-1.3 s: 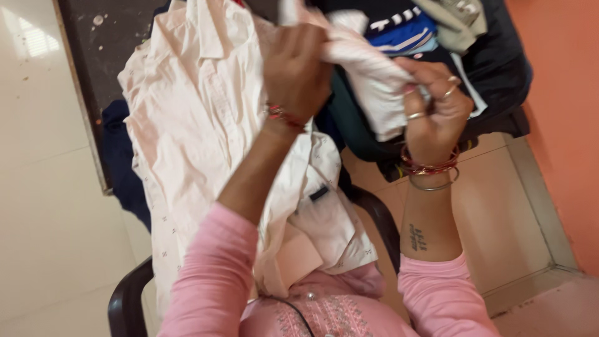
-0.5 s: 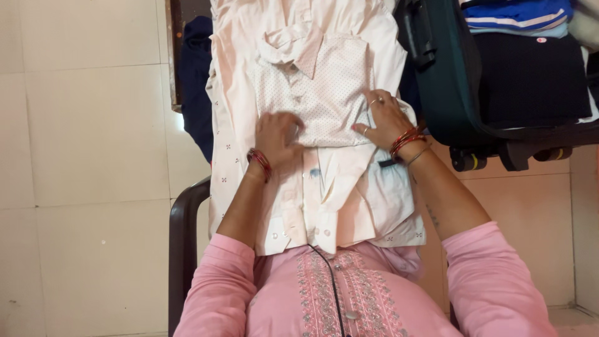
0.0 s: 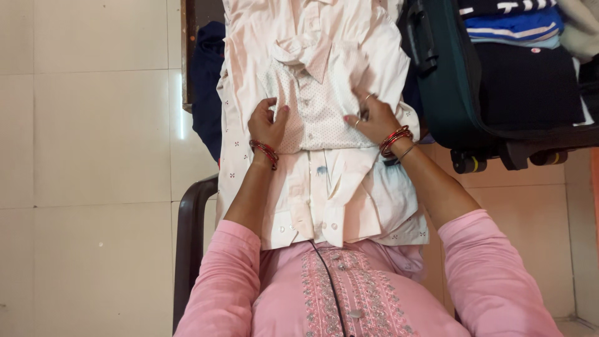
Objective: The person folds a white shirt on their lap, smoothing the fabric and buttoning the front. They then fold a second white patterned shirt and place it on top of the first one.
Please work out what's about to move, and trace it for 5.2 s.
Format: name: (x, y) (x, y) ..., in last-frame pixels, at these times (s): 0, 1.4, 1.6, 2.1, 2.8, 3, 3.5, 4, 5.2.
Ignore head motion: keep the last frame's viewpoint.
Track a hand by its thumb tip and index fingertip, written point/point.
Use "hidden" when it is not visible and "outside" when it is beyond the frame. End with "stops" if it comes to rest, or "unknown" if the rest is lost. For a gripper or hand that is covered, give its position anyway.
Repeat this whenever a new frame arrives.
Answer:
white dotted shirt: (316, 95) (309, 108) (309, 109) (336, 122) (326, 133) (323, 120) (324, 126) (319, 128) (316, 114)
left hand: (285, 108)/(276, 103) (278, 107)/(247, 95) (287, 143)/(256, 146) (288, 106)/(284, 96) (274, 144)/(270, 111) (260, 121)/(248, 102) (289, 149)/(271, 114) (312, 150)/(300, 132) (337, 159)/(326, 150)
right hand: (347, 120)/(356, 88) (346, 126)/(349, 111) (342, 147)/(354, 103) (398, 96)/(422, 70) (393, 146)/(390, 111) (406, 122)/(405, 99) (382, 144)/(384, 114) (393, 127)/(399, 108) (343, 147)/(342, 140)

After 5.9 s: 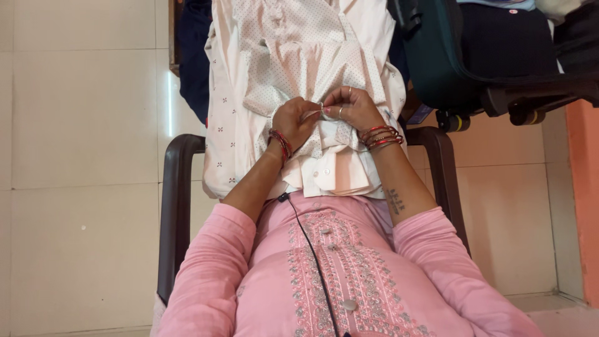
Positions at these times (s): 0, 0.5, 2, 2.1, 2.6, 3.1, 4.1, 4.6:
white dotted shirt: (307, 73) (305, 73) (307, 74) (308, 73) (313, 77) (326, 98) (306, 87) (306, 83)
left hand: (319, 116)/(318, 109) (318, 115)/(314, 111) (323, 126)/(315, 118) (323, 125)/(314, 120) (274, 95)/(257, 96) (261, 108)/(257, 90) (288, 81)/(288, 76) (315, 111)/(308, 105)
right hand: (328, 112)/(328, 103) (327, 112)/(330, 102) (325, 119)/(329, 110) (327, 117)/(330, 107) (371, 86)/(379, 78) (407, 83)/(407, 85) (305, 119)/(311, 112) (314, 105)/(314, 95)

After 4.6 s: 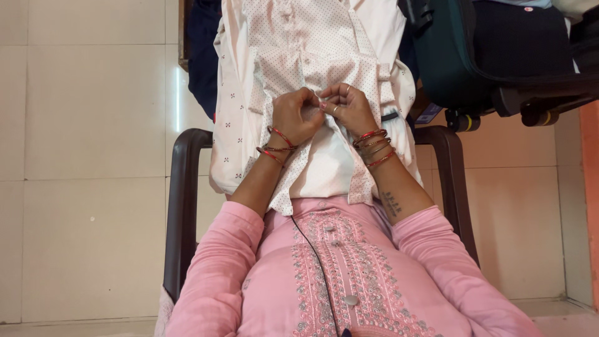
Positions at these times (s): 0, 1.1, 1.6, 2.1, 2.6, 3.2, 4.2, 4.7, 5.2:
white dotted shirt: (314, 82) (316, 82) (317, 84) (316, 82) (310, 77) (319, 72) (316, 79) stops
left hand: (321, 110)/(315, 105) (316, 110)/(317, 103) (318, 109)/(318, 105) (308, 105)/(301, 96) (309, 109)/(304, 110) (314, 90)/(314, 72) (313, 96)/(310, 88) (313, 92)/(311, 86) (313, 89)/(309, 85)
right hand: (321, 104)/(322, 95) (325, 105)/(325, 92) (324, 104)/(325, 93) (350, 123)/(342, 114) (303, 90)/(310, 81) (318, 89)/(316, 83) (321, 85)/(326, 68) (326, 85)/(329, 69) (322, 85)/(331, 67)

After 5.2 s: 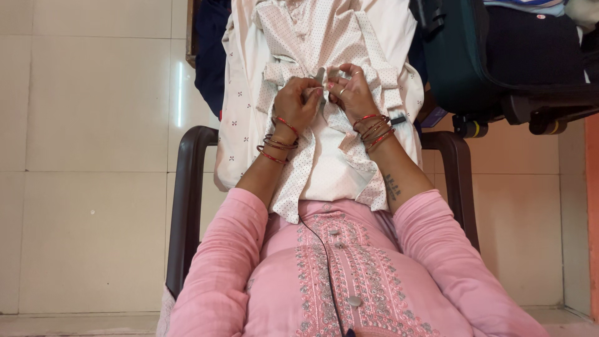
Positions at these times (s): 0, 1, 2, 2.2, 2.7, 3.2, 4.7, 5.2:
left hand: (321, 90)/(317, 86) (311, 93)/(303, 84) (323, 97)/(313, 94) (325, 92)/(321, 91) (323, 89)/(322, 86) (323, 91)/(321, 84) (321, 95)/(321, 90) (321, 89)/(315, 98)
right hand: (330, 86)/(339, 68) (359, 94)/(351, 87) (332, 83)/(331, 74) (332, 82)/(333, 71) (332, 85)/(332, 71) (327, 87)/(325, 76) (328, 91)/(328, 80) (338, 83)/(339, 74)

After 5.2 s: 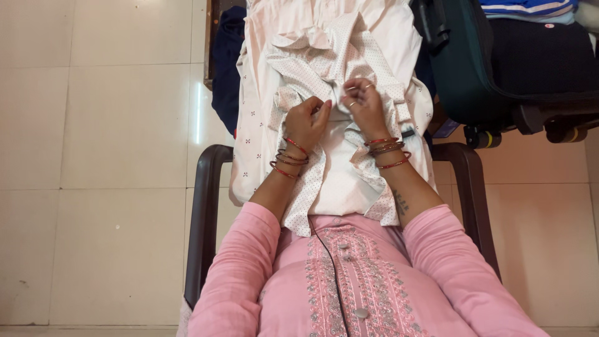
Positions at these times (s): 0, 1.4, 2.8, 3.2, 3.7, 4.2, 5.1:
white dotted shirt: (334, 99) (336, 103) (340, 100) (346, 93) (349, 97) (338, 98) (339, 106)
left hand: (329, 103)/(324, 112) (333, 104)/(332, 102) (331, 99)/(330, 97) (323, 100)/(315, 79) (344, 95)/(339, 88) (328, 95)/(333, 83) (344, 101)/(342, 97)
right hand: (345, 97)/(346, 88) (337, 100)/(341, 94) (350, 100)/(351, 93) (376, 99)/(373, 84) (373, 98)/(371, 93) (351, 85)/(343, 68) (357, 96)/(352, 87)

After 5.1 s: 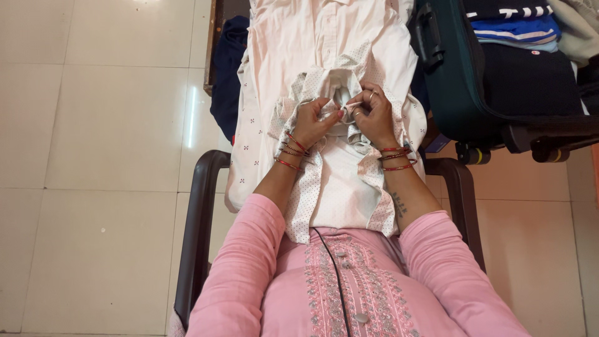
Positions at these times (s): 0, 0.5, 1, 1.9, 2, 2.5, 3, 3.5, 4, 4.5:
left hand: (342, 113)/(341, 109) (336, 113)/(335, 105) (341, 115)/(340, 110) (338, 115)/(338, 109) (339, 115)/(339, 110) (342, 116)/(339, 110) (337, 113)/(338, 111) (335, 112)/(335, 110) (292, 74)/(295, 73) (324, 88)/(315, 92)
right hand: (355, 108)/(351, 100) (349, 114)/(340, 105) (355, 104)/(351, 102) (341, 121)/(341, 109) (341, 120)/(343, 110) (339, 121)/(343, 111) (340, 120)/(347, 114) (341, 123)/(347, 117) (364, 79)/(371, 61) (357, 74)/(357, 75)

